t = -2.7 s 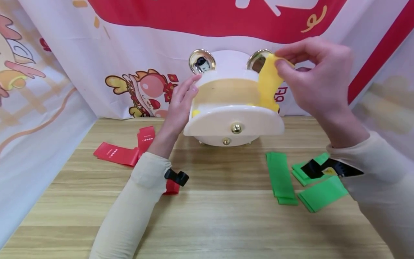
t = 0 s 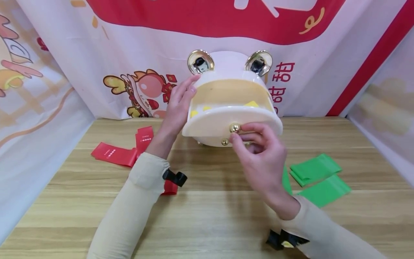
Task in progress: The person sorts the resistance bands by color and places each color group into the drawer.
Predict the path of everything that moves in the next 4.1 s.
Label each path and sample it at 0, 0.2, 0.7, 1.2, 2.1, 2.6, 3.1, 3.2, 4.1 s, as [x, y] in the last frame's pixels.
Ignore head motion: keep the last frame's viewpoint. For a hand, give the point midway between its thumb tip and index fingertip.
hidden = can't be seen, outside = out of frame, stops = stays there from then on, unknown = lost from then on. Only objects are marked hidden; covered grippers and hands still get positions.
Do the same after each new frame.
arched cream drawer with gold knob: [232, 119] [232, 118] [231, 115] [232, 105] [230, 96] stops
right hand: [232, 133] [232, 132] [230, 127] [230, 113] [227, 102] [229, 112] [222, 124] [222, 124] [224, 128]

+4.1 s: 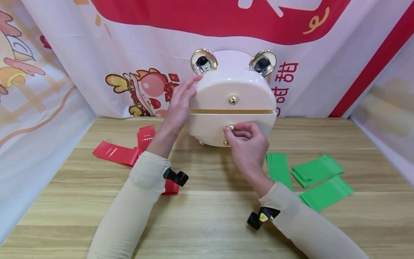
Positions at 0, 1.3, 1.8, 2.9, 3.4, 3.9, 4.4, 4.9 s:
rectangular cream drawer with gold knob: [231, 125] [232, 136] stops
green resistance band: [280, 173] [280, 173] [280, 173] [280, 173] [281, 180] [281, 166] [285, 148] [295, 120]
right hand: [226, 128] [228, 146] [274, 140] [272, 152] [273, 156] [282, 142] [294, 124] [310, 94]

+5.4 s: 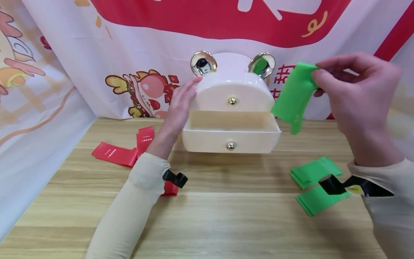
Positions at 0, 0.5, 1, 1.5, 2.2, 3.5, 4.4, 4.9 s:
green resistance band: [295, 96] [275, 90] [271, 104] [258, 115] [231, 119] hidden [239, 130] [239, 130]
right hand: [314, 63] [295, 55] [286, 77] [267, 97] [233, 114] [216, 119] [293, 119] [296, 152]

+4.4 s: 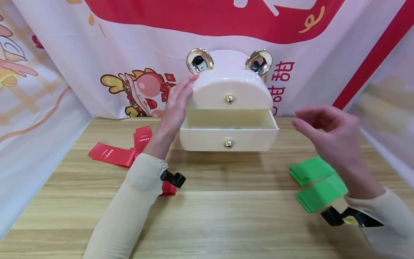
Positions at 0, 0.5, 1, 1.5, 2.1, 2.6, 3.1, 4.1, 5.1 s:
green resistance band: [312, 170] [312, 170] [312, 170] [296, 174] [301, 175] [301, 160] [290, 143] [295, 110] [269, 99]
right hand: [291, 116] [294, 149] [292, 168] [288, 176] [293, 170] [297, 145] [301, 122] [308, 81] [280, 69]

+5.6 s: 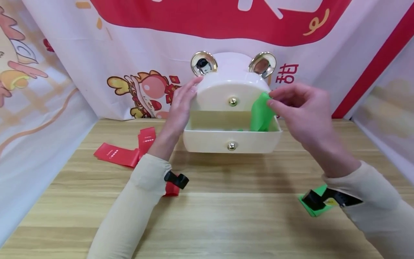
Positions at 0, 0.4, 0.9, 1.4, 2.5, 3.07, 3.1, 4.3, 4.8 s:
green resistance band: [261, 114] [248, 119] [230, 123] [247, 130] stops
green resistance band: [316, 203] [316, 203] [316, 203] [316, 203] [316, 203] [316, 203] [316, 203] [316, 203] [324, 198]
right hand: [264, 96] [247, 105] [227, 118] [217, 122] [269, 112] [324, 138] [326, 140] [338, 178] [341, 179]

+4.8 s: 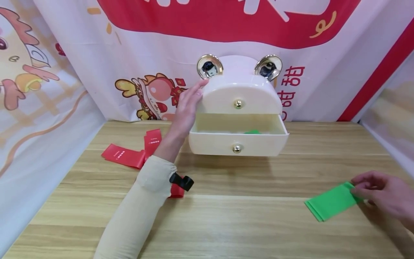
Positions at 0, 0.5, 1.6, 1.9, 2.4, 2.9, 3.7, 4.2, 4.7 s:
green resistance band: [332, 201] [336, 190] [318, 146] [315, 132] [312, 113] [301, 90] [280, 107] [265, 118] [243, 121]
right hand: [350, 183] [347, 169] [329, 120] [323, 105] [324, 80] [319, 48] [290, 77] [268, 101] [241, 117]

